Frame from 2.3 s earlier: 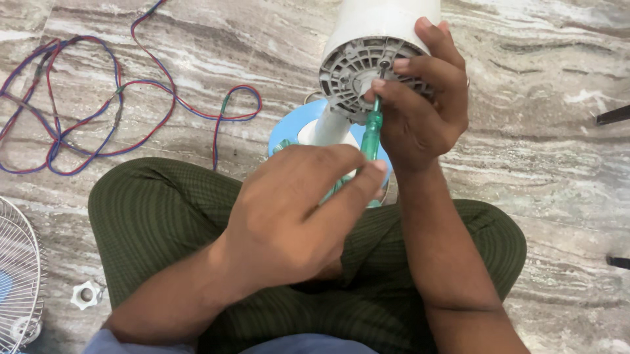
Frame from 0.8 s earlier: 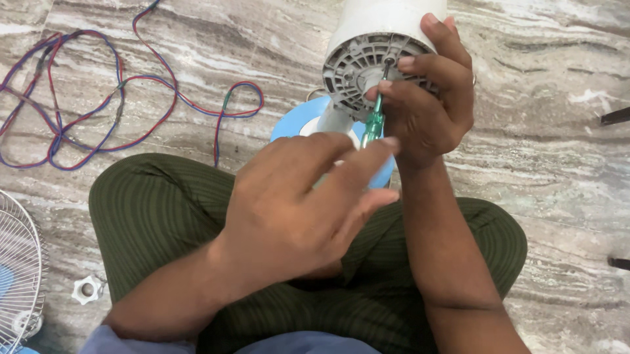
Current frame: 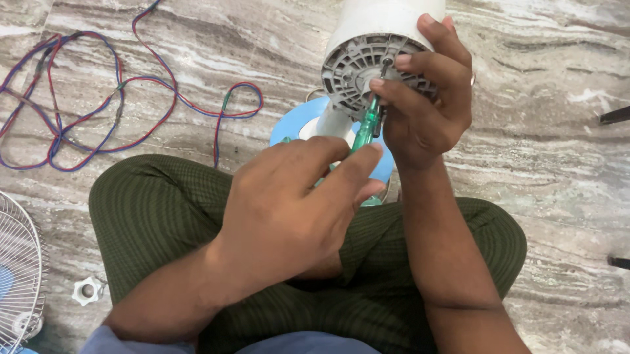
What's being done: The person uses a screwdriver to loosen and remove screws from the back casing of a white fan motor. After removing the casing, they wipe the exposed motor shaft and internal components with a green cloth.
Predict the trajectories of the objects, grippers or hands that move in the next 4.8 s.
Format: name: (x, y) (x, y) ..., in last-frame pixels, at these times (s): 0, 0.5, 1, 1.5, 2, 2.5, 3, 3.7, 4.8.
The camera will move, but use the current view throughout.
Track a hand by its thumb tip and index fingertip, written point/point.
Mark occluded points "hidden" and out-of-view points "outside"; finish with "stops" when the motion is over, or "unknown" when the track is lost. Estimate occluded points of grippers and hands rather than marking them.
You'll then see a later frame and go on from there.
green screwdriver: (369, 122) (361, 121) (376, 132) (329, 91) (329, 70) (341, 75) (326, 68) (334, 113) (356, 108)
white round vented motor cover: (377, 74) (380, 75) (382, 74) (394, 81) (388, 75) (396, 75) (388, 75) (381, 77) (382, 76)
left hand: (383, 189)/(365, 149) (390, 172)/(343, 147) (354, 162)/(363, 120) (315, 63)/(333, 21) (334, 74)/(330, 86) (362, 76)/(356, 43) (345, 72)/(342, 30) (345, 118)/(316, 125) (381, 143)/(352, 121)
right hand: (367, 87)/(373, 88) (361, 113)/(386, 85) (371, 91)/(378, 84) (503, 54)/(438, 4) (458, 47)/(425, 4) (460, 36)/outside (458, 40)/(424, 13) (416, 52)/(418, 15) (419, 50)/(422, 13)

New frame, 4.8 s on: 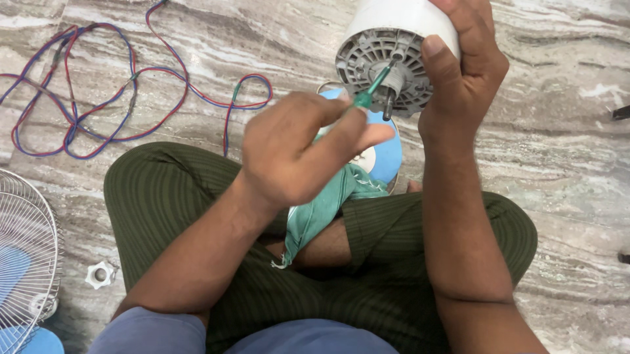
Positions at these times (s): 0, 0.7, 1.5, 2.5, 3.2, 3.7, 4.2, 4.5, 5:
green screwdriver: (363, 99) (376, 85) (317, 94) (318, 81) (327, 79) (320, 91) (299, 114) (257, 133) hidden
white round vented motor cover: (390, 69) (387, 70) (393, 72) (404, 75) (416, 70) (411, 79) (394, 119) (350, 133) (280, 147)
white fan motor on blue-based stand: (404, 12) (401, 13) (400, 6) (396, 38) stops
left hand: (388, 135)/(359, 113) (379, 134)/(369, 95) (358, 82)/(343, 30) (357, 67)/(341, 41) (369, 64)/(348, 48) (363, 81)/(355, 57) (344, 110)/(334, 85) (296, 128)/(293, 103) (232, 141)/(237, 124)
right hand: (429, 42)/(432, 3) (424, 44)/(431, 3) (421, 58)/(431, 10) (501, 18)/(474, 25) (461, 87)/(458, 80) (457, 95)/(457, 81) (412, 164)/(412, 120) (370, 169)/(367, 142) (305, 170)/(300, 151)

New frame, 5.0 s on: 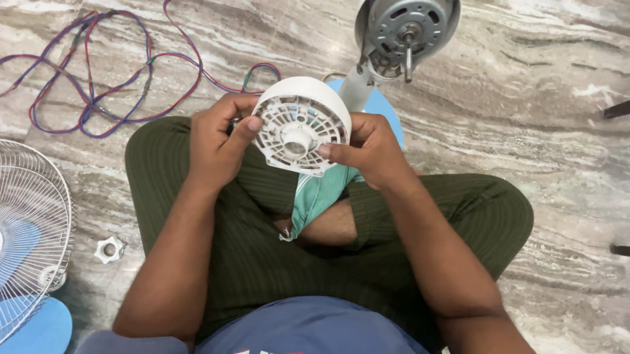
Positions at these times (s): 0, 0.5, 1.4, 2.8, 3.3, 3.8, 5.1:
green screwdriver: hidden hidden (237, 116) (292, 162) (256, 143) (282, 150) (275, 156)
white round vented motor cover: (301, 128) (298, 125) (303, 119) (331, 137) (316, 150) (318, 153) (311, 157)
left hand: (259, 118)/(261, 106) (254, 106)/(264, 106) (254, 98)/(254, 98) (284, 165)/(306, 139) (286, 145)/(266, 136) (315, 153)/(306, 137) (301, 147)/(285, 142)
right hand: (324, 150)/(318, 134) (322, 143)/(315, 126) (336, 120)/(323, 120) (376, 109)/(328, 84) (355, 120)/(313, 99) (351, 121)/(311, 105) (346, 132)/(294, 117)

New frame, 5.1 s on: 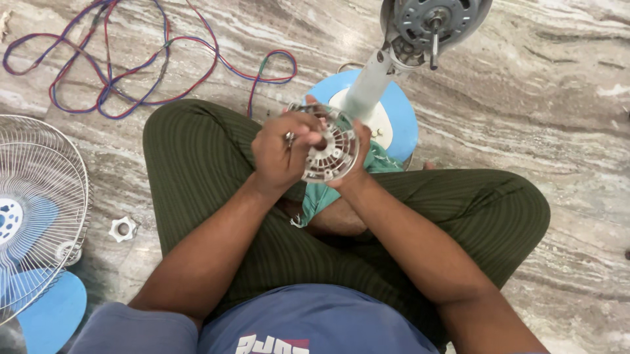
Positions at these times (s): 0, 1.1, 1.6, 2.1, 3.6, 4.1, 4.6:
green screwdriver: (289, 140) (305, 150) (315, 159) (316, 150) (47, 126) (42, 244) hidden
white round vented motor cover: (323, 144) (341, 134) (342, 134) (336, 137) (27, 145) outside (66, 279)
left hand: (316, 131)/(300, 126) (330, 148)/(316, 143) (340, 157)/(335, 157) (341, 146)/(330, 140) (114, 121)/(74, 107) (74, 257)/(52, 242) (150, 252)/(139, 238)
right hand: (360, 118)/(307, 102) (379, 112)/(323, 85) (381, 111)/(324, 86) (376, 110)/(320, 91) (297, 116)/(288, 122) (129, 179)/(111, 168) (160, 199)/(161, 203)

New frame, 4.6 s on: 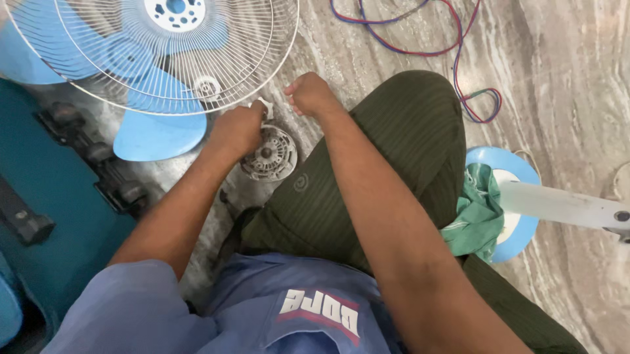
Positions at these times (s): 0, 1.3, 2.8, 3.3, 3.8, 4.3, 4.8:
green screwdriver: hidden (250, 112) (328, 141) (312, 141) (291, 141) stops
white round vented motor cover: (269, 153) (206, 170) stops
green cloth with white stripes: (476, 214) (476, 214) (476, 214) (469, 256) (516, 299) (556, 329) (588, 329)
left hand: (256, 133)/(259, 113) (253, 129)/(243, 110) (316, 142)/(325, 136) (317, 143)/(324, 127) (437, 208)/(445, 203) (479, 263)/(482, 255) outside
right hand: (294, 95)/(290, 97) (312, 90)/(305, 83) (354, 195)/(352, 191) (448, 239)/(475, 221) (546, 322)/(544, 317) outside/(592, 346) (597, 338)/(613, 347)

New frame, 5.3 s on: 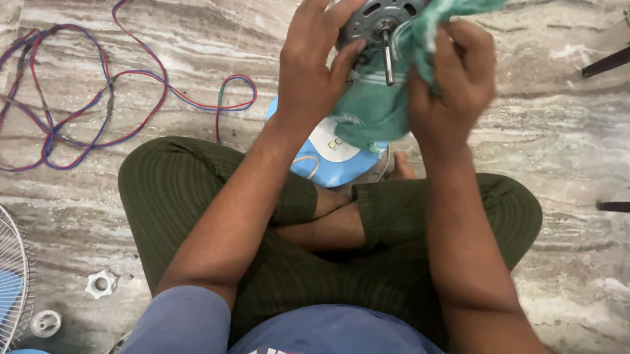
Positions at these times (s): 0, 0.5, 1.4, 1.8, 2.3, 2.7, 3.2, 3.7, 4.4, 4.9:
green cloth with white stripes: (399, 84) (385, 72) (438, 78) (474, 77) (445, 64) (382, 152) (220, 217) (227, 223) (375, 120) hidden
left hand: (360, 42)/(357, 1) (352, 35)/outside (301, 90)/(279, 50) (336, 172)/(298, 122) (223, 106)/(222, 106) (262, 85)/(257, 84) (68, 250)/(51, 251) (66, 256)/(58, 249) (352, 89)/(345, 70) unknown
right hand: (416, 48)/(420, 24) (384, 86)/(382, 74) (504, 69)/(517, 47) (506, 71)/(503, 51) (482, 65)/(481, 42) (401, 117)/(396, 97) (256, 201)/(244, 199) (268, 193)/(256, 185) (408, 95)/(410, 69) (453, 77)/(506, 30)

